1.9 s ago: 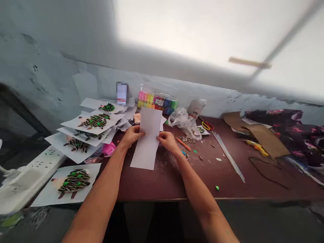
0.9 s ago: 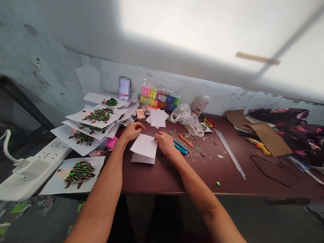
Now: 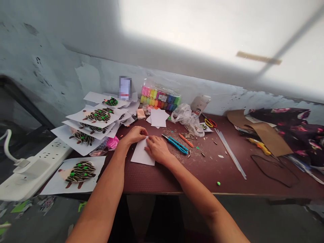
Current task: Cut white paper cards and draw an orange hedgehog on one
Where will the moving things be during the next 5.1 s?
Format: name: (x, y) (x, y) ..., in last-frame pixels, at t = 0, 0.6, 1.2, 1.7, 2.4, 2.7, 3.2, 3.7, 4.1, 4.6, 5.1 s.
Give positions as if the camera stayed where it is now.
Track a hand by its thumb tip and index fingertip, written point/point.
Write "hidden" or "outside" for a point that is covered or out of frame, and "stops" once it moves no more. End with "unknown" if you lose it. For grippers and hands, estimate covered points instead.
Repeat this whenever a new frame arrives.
white paper sheet: (143, 152) (142, 152) (144, 146) (145, 144) (147, 140) (147, 141) (150, 137) (150, 138) (148, 142) (150, 145) (144, 141)
left hand: (144, 137)/(146, 136) (145, 135)/(145, 136) (153, 130)/(150, 130) (153, 127)/(148, 130) (149, 121)/(146, 125) (150, 122)/(148, 126) (152, 124)/(149, 125) (149, 130)/(147, 132) (149, 132)/(153, 133) (150, 135)/(154, 137) (149, 133)/(153, 129)
right hand: (144, 147)/(146, 142) (146, 146)/(146, 139) (156, 136)/(157, 137) (157, 135)/(160, 137) (156, 134)/(158, 139) (158, 131)/(160, 136) (162, 129)/(165, 133) (163, 132)/(164, 136) (160, 133)/(161, 137) (163, 139)/(163, 143) (173, 145)/(175, 142)

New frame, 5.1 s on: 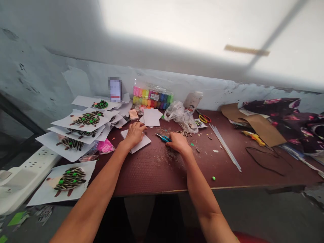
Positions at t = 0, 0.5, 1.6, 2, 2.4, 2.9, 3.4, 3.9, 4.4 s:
left hand: (143, 133)/(147, 129) (147, 135)/(146, 127) (145, 134)/(143, 128) (145, 134)/(143, 128) (143, 133)/(147, 131) (137, 135)/(146, 131) stops
right hand: (168, 143)/(170, 140) (165, 141)/(164, 137) (165, 144)/(163, 140) (165, 145)/(163, 142) (167, 144)/(164, 140) (163, 141)/(162, 138) (162, 142)/(161, 138) (163, 141)/(162, 137) (161, 142)/(159, 138)

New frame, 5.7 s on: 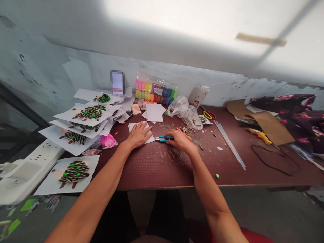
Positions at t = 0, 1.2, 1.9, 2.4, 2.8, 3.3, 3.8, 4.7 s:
teal utility knife: (165, 139) (164, 144) (161, 144) (158, 145) (157, 145) (154, 145) (151, 146) (144, 147)
right hand: (167, 142)/(164, 138) (167, 147)/(165, 144) (164, 148)/(162, 145) (162, 149)/(162, 147) (161, 150)/(160, 147) (159, 149)/(158, 147) (157, 150)/(155, 146) (152, 151)/(149, 146)

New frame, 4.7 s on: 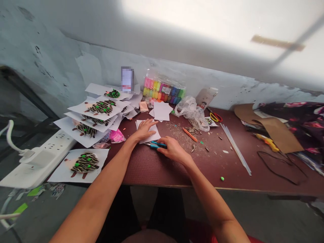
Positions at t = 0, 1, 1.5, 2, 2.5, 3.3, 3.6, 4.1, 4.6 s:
white paper sheet: (148, 132) (151, 132) (151, 127) (151, 127) (152, 124) (153, 119) (154, 120) (150, 126) (148, 138)
teal utility knife: (156, 144) (174, 136) (184, 142) stops
left hand: (154, 132)/(157, 122) (150, 122)/(157, 118) (145, 117)/(150, 112) (144, 123)/(143, 119) (143, 125)/(141, 119) (138, 106)/(137, 104) (145, 108)/(146, 109) (141, 108)/(148, 111) (149, 118)/(149, 118)
right hand: (158, 149)/(156, 144) (175, 138)/(174, 135) (150, 137)/(149, 138) (159, 132)/(157, 133) (163, 131)/(161, 130) (165, 124)/(165, 127) (167, 122)/(168, 124) (167, 125)/(166, 120) (157, 145)/(154, 145)

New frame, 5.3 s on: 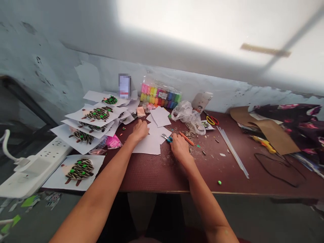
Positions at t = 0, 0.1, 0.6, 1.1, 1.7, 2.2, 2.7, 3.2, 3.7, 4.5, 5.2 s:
white paper sheet: (147, 144) (147, 144) (147, 144) (147, 144) (147, 149) (148, 144) (152, 141) stops
white paper card: (159, 133) (159, 132) (159, 125) (158, 121) (157, 118) stops
teal utility knife: (170, 139) (174, 139) (176, 138) (176, 138) (180, 142) (180, 142) (180, 142) (180, 142) (180, 142) (180, 142) (176, 139)
left hand: (147, 130)/(146, 128) (146, 129)/(145, 128) (151, 122)/(144, 121) unknown
right hand: (173, 142)/(173, 139) (177, 141)/(175, 139) (178, 141)/(177, 139) (178, 141)/(177, 139) (156, 162)/(157, 155) (159, 152)/(158, 155) (159, 149)/(159, 151) (157, 148)/(160, 151) (157, 149)/(154, 149) (164, 153)/(156, 153) (178, 143)/(178, 140)

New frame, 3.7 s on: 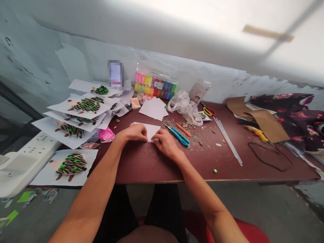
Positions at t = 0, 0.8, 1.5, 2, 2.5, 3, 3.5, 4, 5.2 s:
white paper sheet: (148, 132) (147, 132) (147, 133) (146, 133) (146, 127) stops
teal utility knife: (177, 133) (177, 133) (173, 131) (169, 125) (168, 131) (167, 134) (167, 136) (167, 138) (164, 139)
left hand: (146, 140)/(143, 141) (145, 140)/(144, 120) (144, 129)/(144, 127) (145, 127)/(144, 125) (144, 119)/(145, 116) (153, 133)/(152, 120) stops
right hand: (154, 141)/(151, 141) (162, 144)/(154, 144) (175, 135)/(176, 131) (170, 129)/(170, 127) (171, 134)/(168, 131) (169, 137)/(166, 133) (169, 140)/(166, 135) (168, 141)/(166, 138) (166, 142)/(164, 139)

